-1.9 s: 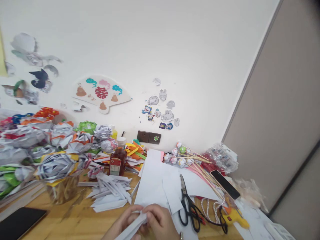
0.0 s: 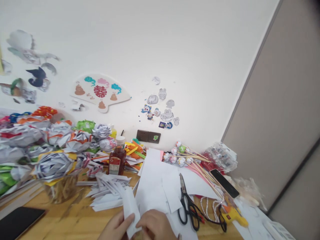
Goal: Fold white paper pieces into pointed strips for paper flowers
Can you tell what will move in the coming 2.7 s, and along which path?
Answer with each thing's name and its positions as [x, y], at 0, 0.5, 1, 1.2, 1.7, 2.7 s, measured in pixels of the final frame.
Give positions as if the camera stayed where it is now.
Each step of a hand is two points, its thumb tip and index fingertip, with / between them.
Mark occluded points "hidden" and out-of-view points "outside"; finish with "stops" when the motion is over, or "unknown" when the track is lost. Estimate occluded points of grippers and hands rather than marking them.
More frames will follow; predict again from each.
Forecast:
folded white paper strip: [130, 211] [132, 211] [135, 209] [137, 210] [142, 206] [143, 207]
left hand: [138, 212]/[135, 225] [138, 210]/[136, 226] [141, 220]/[137, 226] [144, 223]/[139, 229] [142, 217]/[139, 227] [144, 227]/[140, 228]
right hand: [146, 231]/[135, 231] [141, 229]/[135, 231] [140, 226]/[137, 226] [138, 227]/[138, 229] [143, 222]/[143, 225] [144, 221]/[142, 222]

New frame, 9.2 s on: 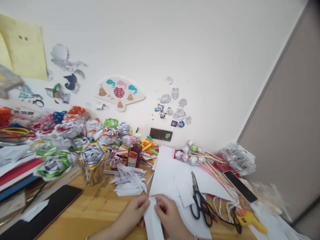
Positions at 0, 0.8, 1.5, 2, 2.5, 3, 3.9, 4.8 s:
folded white paper strip: [153, 219] [154, 224] [155, 224] [157, 227] [158, 226] stops
left hand: [154, 200]/[149, 211] [152, 197]/[151, 209] [153, 200]/[149, 211] [156, 210]/[152, 212] [155, 210]/[147, 213] [155, 210]/[149, 216] [155, 212]/[152, 215] [153, 213]/[156, 204]
right hand: [156, 207]/[151, 201] [157, 209]/[148, 202] [157, 208]/[151, 206] [156, 205]/[154, 210] [157, 204]/[156, 209] [154, 205]/[155, 215] stops

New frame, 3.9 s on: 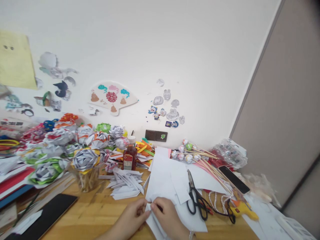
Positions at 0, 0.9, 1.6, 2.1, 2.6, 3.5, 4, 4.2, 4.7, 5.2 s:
left hand: [152, 211]/[149, 214] [150, 212]/[153, 204] [149, 212]/[151, 206] [148, 200]/[147, 209] [151, 206]/[149, 213] [150, 203]/[149, 213] [150, 203]/[147, 214] stops

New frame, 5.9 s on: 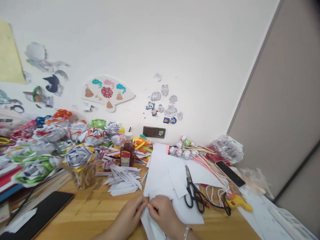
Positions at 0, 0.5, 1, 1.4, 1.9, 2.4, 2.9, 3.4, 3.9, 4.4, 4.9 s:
folded white paper strip: [151, 223] [150, 221] [147, 200] [154, 190] [151, 188] stops
left hand: [147, 201]/[145, 212] [148, 200]/[144, 211] [144, 190]/[142, 198] [147, 196]/[144, 203] [149, 199]/[146, 204] [151, 200]/[148, 205] [153, 206]/[149, 203] [153, 206]/[149, 204] [154, 208]/[150, 203] [154, 208]/[150, 202] [152, 206]/[148, 204]
right hand: [150, 205]/[152, 216] [151, 201]/[153, 213] [154, 203]/[153, 208] [146, 205]/[148, 212] [150, 203]/[150, 206] [150, 203]/[149, 202] [152, 207]/[149, 209] [151, 205]/[148, 205] [151, 204]/[148, 202] [152, 204]/[148, 201] [153, 202]/[148, 198]

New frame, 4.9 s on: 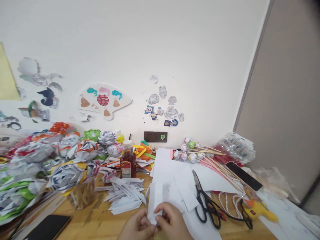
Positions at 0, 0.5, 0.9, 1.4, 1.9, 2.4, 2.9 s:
left hand: [159, 225]/[155, 222] [160, 224]/[156, 221] [160, 226]/[159, 213] [159, 221]/[158, 211] [153, 212]/[153, 217] [153, 216]/[149, 202] [156, 221]/[153, 224]
right hand: [160, 219]/[154, 214] [160, 220]/[154, 214] [159, 222]/[153, 215] [157, 218]/[156, 208] [159, 213]/[157, 209] [160, 213]/[157, 210] [162, 212]/[158, 210]

